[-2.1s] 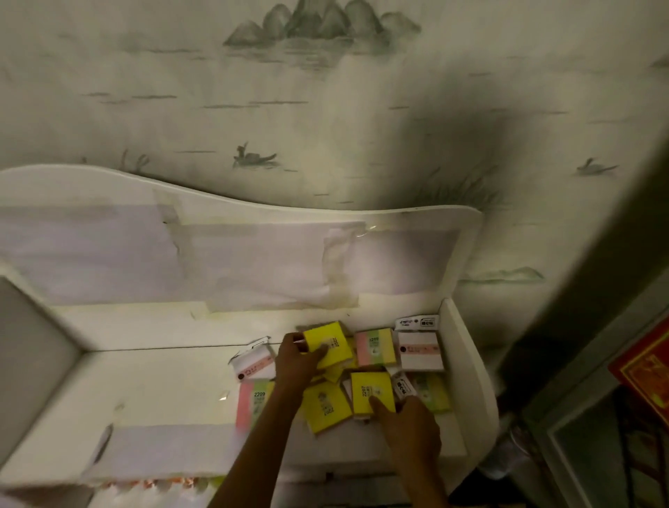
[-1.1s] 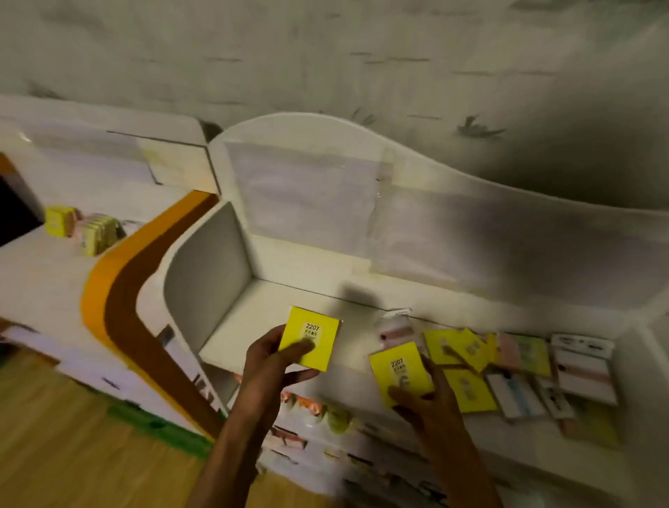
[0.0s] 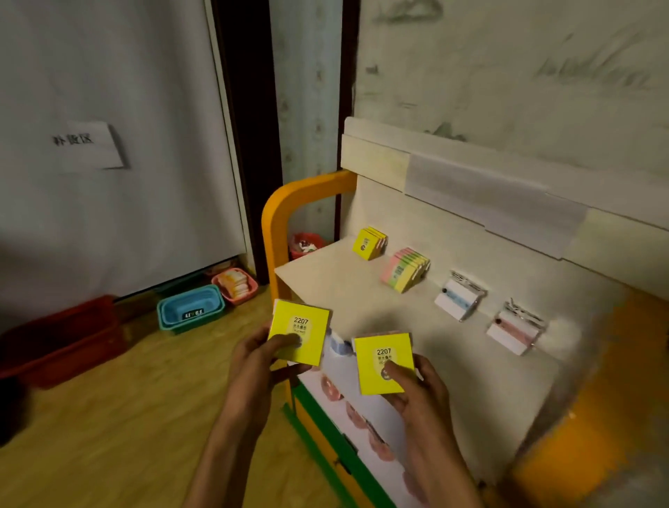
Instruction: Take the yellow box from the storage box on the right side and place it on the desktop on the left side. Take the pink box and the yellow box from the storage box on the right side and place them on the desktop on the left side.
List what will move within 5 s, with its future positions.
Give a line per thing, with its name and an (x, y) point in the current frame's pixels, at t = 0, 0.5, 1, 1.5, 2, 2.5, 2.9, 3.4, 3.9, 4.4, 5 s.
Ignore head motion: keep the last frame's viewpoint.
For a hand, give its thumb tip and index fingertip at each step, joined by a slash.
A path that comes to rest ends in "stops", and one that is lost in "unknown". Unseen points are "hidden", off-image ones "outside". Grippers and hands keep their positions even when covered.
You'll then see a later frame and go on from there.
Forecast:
yellow box: (299, 332) (289, 233) (342, 245) (357, 248) (360, 247) (362, 247) (359, 243) hidden hidden hidden hidden
yellow box: (385, 362) (357, 266) (367, 264) (368, 264) (370, 261) (371, 267) (364, 255) (358, 251) stops
left hand: (294, 338)/(298, 325) (279, 236)/(284, 230) (339, 245)/(338, 242) (352, 245)/(353, 243) (354, 244)/(353, 243) (355, 246)/(352, 245) (350, 246)/(349, 243) (339, 244)/(345, 235) (337, 246)/(341, 241) (342, 245)/(349, 240) (384, 304)/(401, 300)
right hand: (384, 368)/(389, 358) (353, 261)/(366, 255) (363, 259)/(369, 260) (364, 263)/(369, 262) (367, 261)/(375, 260) (367, 269)/(375, 267) (360, 259)/(367, 255) (357, 253)/(364, 253) (357, 249)/(361, 249) (361, 251)/(368, 251) (390, 313)/(408, 319)

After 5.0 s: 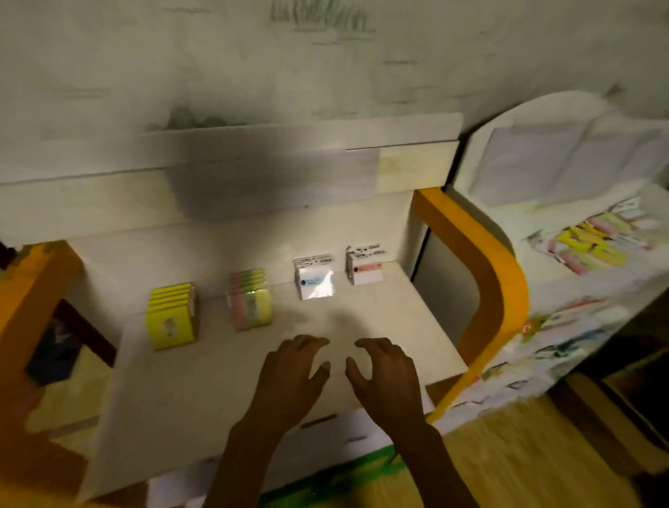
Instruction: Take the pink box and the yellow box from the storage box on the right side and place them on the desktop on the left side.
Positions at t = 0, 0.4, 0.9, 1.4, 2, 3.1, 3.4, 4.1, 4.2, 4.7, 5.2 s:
pink, green and yellow striped box: (571, 261) (571, 261) (571, 261) (571, 261) (571, 261) (576, 260) (578, 257) (604, 271) (606, 279) (608, 342) (546, 487)
yellow box: (608, 255) (608, 255) (608, 255) (608, 255) (608, 255) (611, 258) (615, 256) (631, 262) (627, 269) (612, 313) (577, 411)
left hand: (329, 358)/(329, 335) (528, 394)/(509, 369) (655, 340)/(640, 323) (635, 270)/(616, 260) (610, 254)/(575, 255) (597, 257)/(585, 255) (602, 254)/(589, 252) (635, 265)/(618, 264) (637, 273)/(621, 270) (649, 341)/(628, 334) outside/(577, 493)
right hand: (346, 359)/(354, 343) (534, 400)/(525, 380) outside/(668, 354) outside (652, 258)/(644, 251) (623, 267)/(634, 254) (629, 264)/(629, 254) (642, 247)/(638, 249) (637, 251)/(631, 256) (634, 309)/(628, 307) (623, 417)/(594, 404)

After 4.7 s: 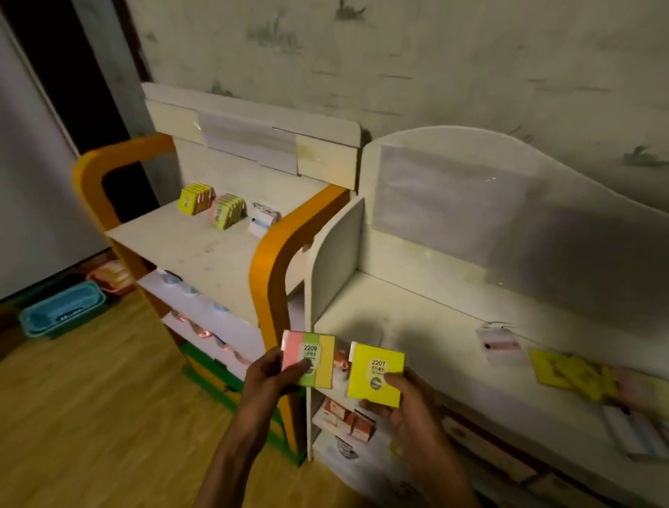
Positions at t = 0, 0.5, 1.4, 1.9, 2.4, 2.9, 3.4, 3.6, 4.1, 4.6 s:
pink, green and yellow striped box: (308, 359) (128, 327) (153, 217) (198, 217) (212, 216) stops
yellow box: (375, 374) (199, 337) (202, 220) (219, 219) (212, 214) (211, 214) (188, 207) (183, 206) (180, 201) (180, 200)
left hand: (305, 364)/(308, 353) (113, 333)/(126, 325) (145, 219)/(147, 214) (192, 218)/(193, 213) (208, 217)/(202, 215) (207, 210)/(204, 209) (166, 214)/(174, 209) (159, 214)/(167, 211) (156, 212)/(164, 209) (159, 206)/(168, 203)
right hand: (381, 377)/(376, 369) (195, 344)/(204, 333) (200, 225)/(202, 221) (218, 220)/(225, 219) (211, 217)/(218, 215) (211, 219)/(218, 217) (189, 213)/(196, 211) (184, 213)/(190, 212) (185, 207)/(186, 205) (183, 204)/(192, 202)

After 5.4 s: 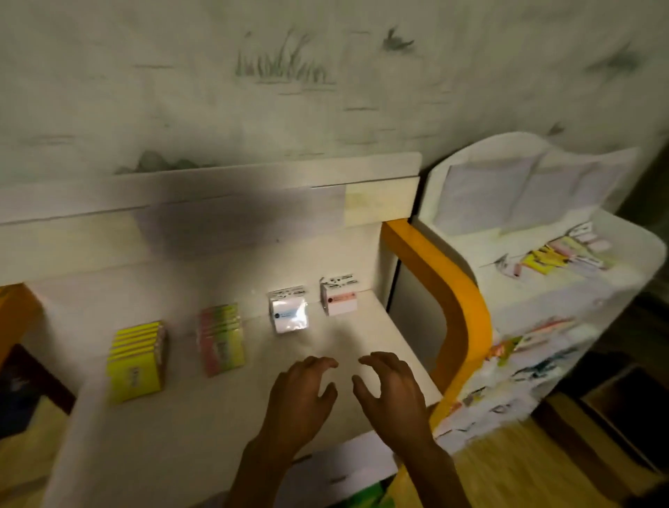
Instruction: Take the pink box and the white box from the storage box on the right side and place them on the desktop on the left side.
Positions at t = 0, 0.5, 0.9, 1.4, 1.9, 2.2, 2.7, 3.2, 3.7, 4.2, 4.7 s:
left hand: (336, 380)/(340, 356) (545, 400)/(543, 373) (591, 346)/(591, 332) (569, 264)/(566, 252) (570, 255)/(562, 247) (575, 249)/(566, 247) (581, 238)/(555, 247) (583, 246)/(543, 251) (580, 247)/(550, 251) (584, 245)/(567, 250) (574, 248)/(561, 245)
right hand: (352, 375)/(357, 356) (558, 399)/(549, 381) (621, 374)/(615, 356) (606, 276)/(599, 267) (604, 260)/(600, 252) (609, 247)/(606, 244) (607, 239)/(612, 239) (595, 241)/(601, 236) (595, 241)/(602, 236) (597, 249)/(601, 236) (600, 237)/(602, 238)

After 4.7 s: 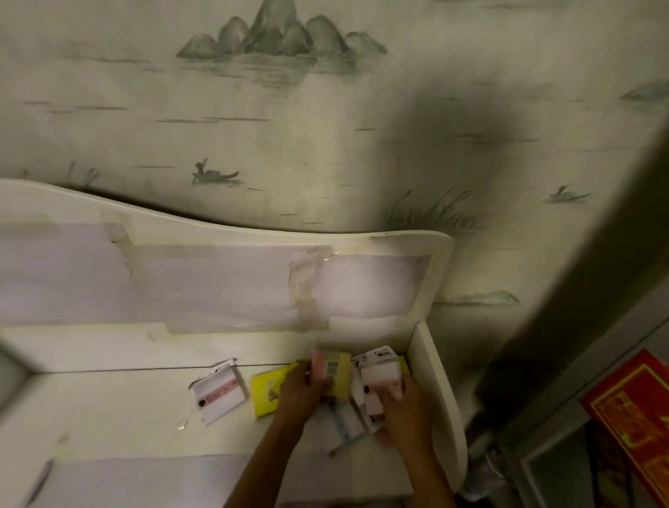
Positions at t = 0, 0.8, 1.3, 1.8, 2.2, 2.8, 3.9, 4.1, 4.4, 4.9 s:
pink, green and yellow striped box: (330, 375) (92, 450) outside outside outside outside outside stops
white box with pink stripe: (382, 381) (214, 413) outside outside outside outside outside outside outside outside
left hand: (332, 382)/(324, 369) (97, 460)/(97, 443) outside outside outside outside outside outside outside outside
right hand: (378, 379)/(379, 381) (214, 433)/(213, 414) outside outside outside outside outside outside outside outside

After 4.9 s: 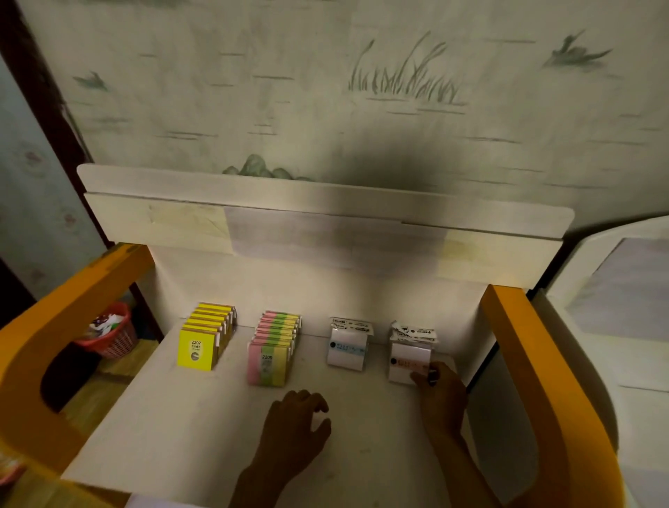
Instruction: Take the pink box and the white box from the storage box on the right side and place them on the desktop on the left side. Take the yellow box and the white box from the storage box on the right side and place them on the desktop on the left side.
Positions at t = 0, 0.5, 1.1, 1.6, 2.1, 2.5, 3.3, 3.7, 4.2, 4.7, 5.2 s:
left hand: (334, 415)/(332, 403) (336, 413)/(335, 401) (352, 411)/(352, 393) (399, 497)/(404, 459) outside outside outside outside outside outside outside
right hand: (413, 375)/(420, 367) (414, 368)/(422, 355) (391, 394)/(397, 376) (408, 499)/(416, 472) outside outside outside outside outside outside outside

